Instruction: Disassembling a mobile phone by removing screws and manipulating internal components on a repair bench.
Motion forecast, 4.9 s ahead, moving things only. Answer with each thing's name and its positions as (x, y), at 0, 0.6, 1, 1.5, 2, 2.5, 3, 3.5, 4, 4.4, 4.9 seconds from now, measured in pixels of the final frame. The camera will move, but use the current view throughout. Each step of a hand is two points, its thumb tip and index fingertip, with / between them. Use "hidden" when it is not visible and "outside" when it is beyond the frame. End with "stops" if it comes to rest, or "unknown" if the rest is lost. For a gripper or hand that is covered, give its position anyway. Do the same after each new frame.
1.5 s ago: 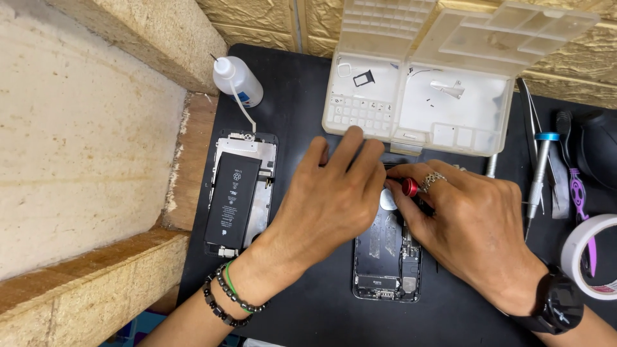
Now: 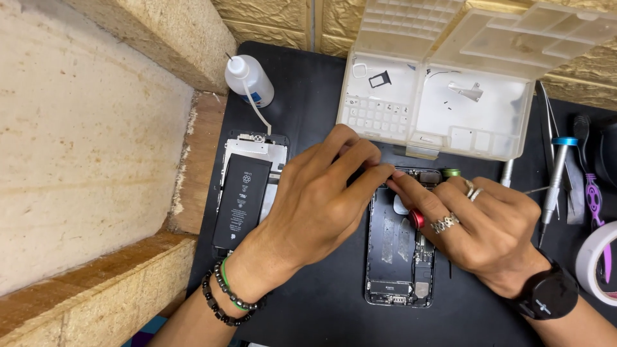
red-capped precision screwdriver: (416, 219) (421, 204) (414, 204) (408, 194) (406, 187) (408, 183) (406, 189) (410, 187) (410, 184) (408, 193) (404, 185)
left hand: (367, 161)/(381, 169) (304, 154)/(311, 192) (316, 155)/(319, 178) (373, 200)/(372, 165) (372, 207)/(372, 166) (372, 207)/(373, 167) (373, 208)/(372, 166) (373, 207)/(372, 167) (373, 205)/(371, 166) (371, 199)/(367, 163) (372, 200)/(369, 164)
right hand: (394, 181)/(399, 174) (393, 193)/(400, 183) (396, 189)/(397, 181) (403, 187)/(403, 174) (403, 181)/(405, 173) (401, 184)/(408, 177) (407, 183)/(412, 179) (402, 186)/(413, 183) (402, 184)/(406, 175) stops

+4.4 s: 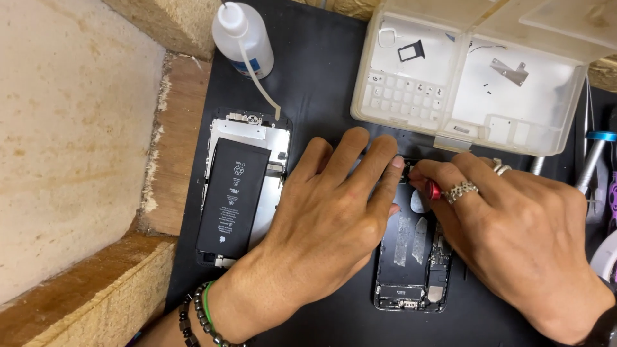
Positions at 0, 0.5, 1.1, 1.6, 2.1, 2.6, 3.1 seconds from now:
red-capped precision screwdriver: (433, 190) (429, 181) (444, 217) (441, 233) (442, 229) (444, 229) (444, 245)
left hand: (395, 198)/(394, 157) (396, 200)/(397, 158) (398, 200)/(398, 157) (399, 198)/(394, 156) (333, 178)/(324, 189) (319, 179)/(329, 214) (330, 181)/(339, 204)
right hand: (424, 177)/(428, 167) (424, 178)/(430, 168) (430, 198)/(422, 179) (416, 206)/(416, 185) (416, 205)/(417, 186) (417, 199)/(421, 182) (406, 220)/(439, 215)

